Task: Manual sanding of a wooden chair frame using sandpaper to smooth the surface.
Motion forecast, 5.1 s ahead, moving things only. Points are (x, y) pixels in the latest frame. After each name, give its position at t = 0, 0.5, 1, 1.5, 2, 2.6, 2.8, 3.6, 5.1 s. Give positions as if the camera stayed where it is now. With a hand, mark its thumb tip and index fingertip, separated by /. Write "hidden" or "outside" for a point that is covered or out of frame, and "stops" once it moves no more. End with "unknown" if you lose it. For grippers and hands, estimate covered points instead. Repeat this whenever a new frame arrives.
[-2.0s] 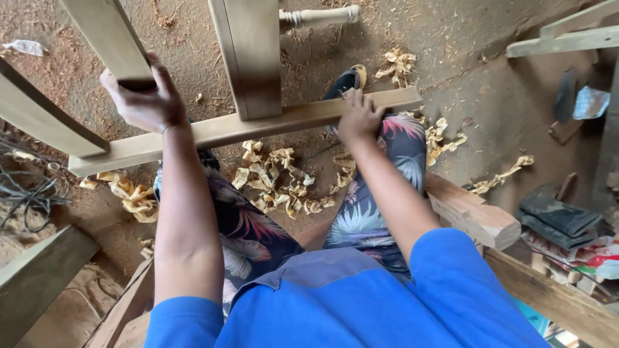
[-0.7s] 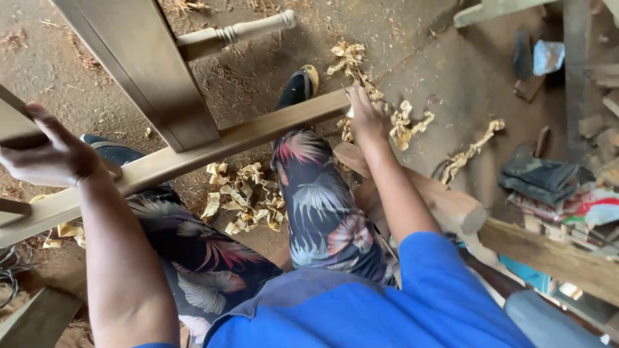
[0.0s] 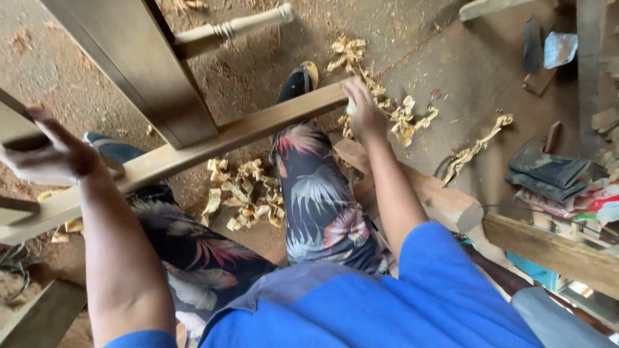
wooden chair frame: (140, 68) (145, 65) (144, 76) (138, 64) (157, 75) (170, 108) (166, 111) (174, 110) (169, 104)
piece of reddish sandpaper: (351, 104) (352, 97) (343, 107) (340, 110) (353, 89) (289, 129) (281, 131) (225, 165) (229, 161)
left hand: (21, 104)/(16, 126) (28, 107)/outside (26, 111)/outside (27, 113)/outside (43, 111)/(26, 124) (65, 119)/(51, 132) (74, 118)/(54, 132) (64, 115)/(46, 130) (69, 108)/(47, 123)
right hand: (364, 104)/(351, 80) (359, 100)/(352, 73) (346, 96)/(333, 91) (361, 102)/(347, 87) (374, 98)/(359, 70) (287, 127)/(287, 117) (289, 121)/(285, 124) (238, 166)/(235, 148) (236, 160)/(221, 157)

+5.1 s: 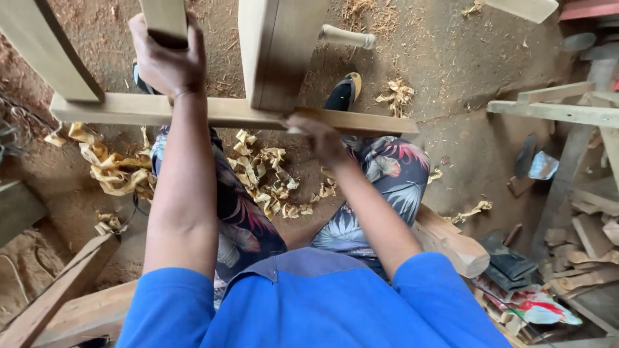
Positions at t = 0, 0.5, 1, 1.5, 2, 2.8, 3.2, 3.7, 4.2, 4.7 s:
wooden chair frame: (269, 53) (276, 19) outside outside outside outside outside outside outside outside
piece of reddish sandpaper: (294, 128) (358, 86) (371, 18) (438, 35) (315, 98) outside outside outside outside outside
left hand: (184, 12)/(156, 14) outside outside outside outside outside outside outside outside outside
right hand: (300, 130)/(289, 121) (354, 92)/(353, 80) (375, 26)/(374, 17) (445, 38)/(433, 46) (321, 101)/(309, 112) outside outside outside outside outside

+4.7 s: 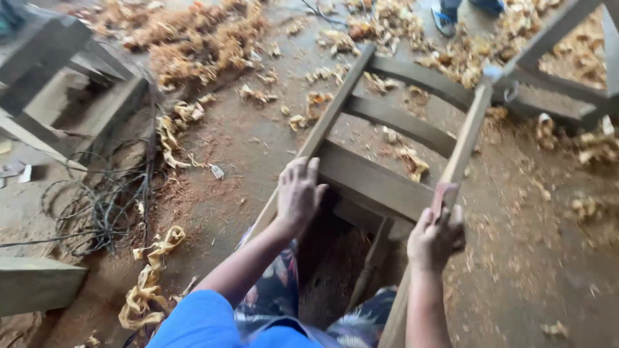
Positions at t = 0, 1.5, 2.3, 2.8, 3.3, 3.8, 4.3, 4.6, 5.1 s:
wooden chair frame: (372, 184) (377, 163) (381, 168) (386, 166) (374, 166) (354, 194) (368, 192) (368, 183) (372, 178)
piece of reddish sandpaper: (442, 198) (448, 175) (465, 179) (458, 184) (454, 189) (430, 205) (447, 188) (442, 215) (447, 208)
left hand: (325, 190)/(316, 160) (452, 193)/(446, 164) (492, 206)/(464, 169) (481, 213)/(452, 182) (467, 217)/(449, 191) outside (319, 175)/(298, 147) (328, 145)/(314, 135) (324, 140)/(306, 137)
right hand: (426, 207)/(441, 197) (442, 242)/(472, 205) (444, 252)/(468, 219) (438, 245)/(467, 212) (443, 230)/(473, 210) (430, 206)/(455, 192) (442, 190)/(461, 187) (438, 220)/(462, 203) (440, 211)/(464, 193)

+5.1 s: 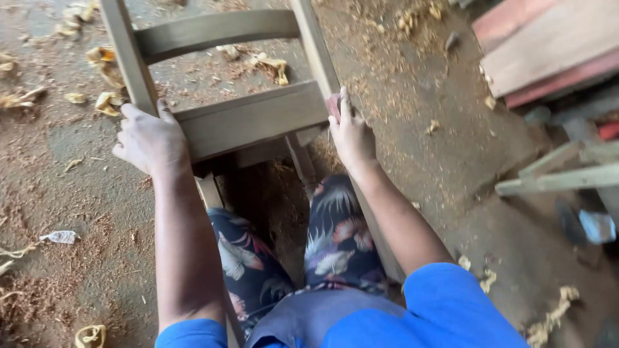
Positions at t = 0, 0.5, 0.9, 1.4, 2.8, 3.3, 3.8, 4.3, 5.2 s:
wooden chair frame: (250, 118) (252, 120) (246, 115) (245, 118) (257, 125) (239, 124) (262, 138) (255, 132) (255, 106)
piece of reddish sandpaper: (334, 105) (336, 121) (324, 92) (328, 123) (338, 97) (322, 74) (335, 81) (330, 75) (335, 105)
left hand: (162, 107)/(136, 116) (171, 97)/(146, 102) (157, 92)/(136, 101) (162, 103)/(130, 104) (354, 121)/(336, 94) (333, 102)/(321, 75) (341, 94)/(333, 70) (331, 93)/(330, 63) (341, 131)/(333, 102)
right hand: (329, 111)/(340, 81) (335, 126)/(348, 96) (322, 103)/(336, 74) (323, 129)/(336, 90) (378, 153)/(373, 146) outside (378, 219)/(394, 194) (372, 257)/(387, 234) (351, 244)/(362, 217)

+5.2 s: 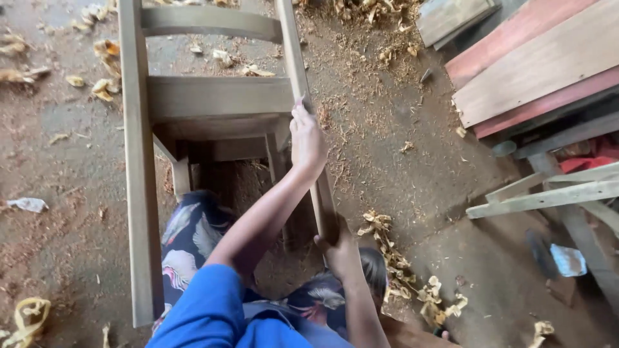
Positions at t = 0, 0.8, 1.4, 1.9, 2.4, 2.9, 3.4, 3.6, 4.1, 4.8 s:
piece of reddish sandpaper: (301, 103) (296, 74) (299, 90) (300, 101) (291, 79) (295, 86) (305, 123) (310, 151) (296, 131) (305, 134)
left hand: (308, 129)/(299, 101) (323, 92)/(286, 74) (302, 104)/(297, 77) (312, 120)/(288, 87) (311, 103)/(291, 68) (311, 105)/(289, 82) (329, 150)/(301, 124) (334, 168)/(304, 139) (320, 155)/(295, 130) (318, 150)/(299, 124)
right hand: (318, 242)/(330, 215) (323, 246)/(335, 217) (322, 238)/(333, 208) (326, 247)/(338, 214) (324, 244)/(339, 213) (321, 244)/(337, 216) (319, 226)/(333, 213) (319, 228)/(335, 216) (336, 221)/(335, 213) (334, 225)/(337, 214)

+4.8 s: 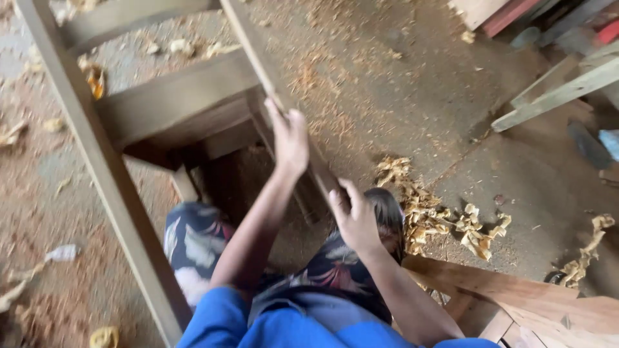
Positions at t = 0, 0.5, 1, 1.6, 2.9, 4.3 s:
wooden chair frame: (177, 102) (162, 92) (153, 92) (169, 92) (166, 84) (169, 99)
piece of reddish sandpaper: (277, 103) (280, 136) (283, 137) (259, 78) (274, 92) (266, 77)
left hand: (295, 118)/(267, 95) (313, 145)/(270, 116) (322, 163)/(273, 126) (299, 94)/(261, 67) (321, 118)/(271, 85) (316, 110)/(264, 76)
right hand: (329, 195)/(332, 182) (320, 197)/(323, 176) (321, 199)/(322, 175) (329, 191)/(324, 181) (339, 193)/(329, 188) (347, 197)/(338, 197)

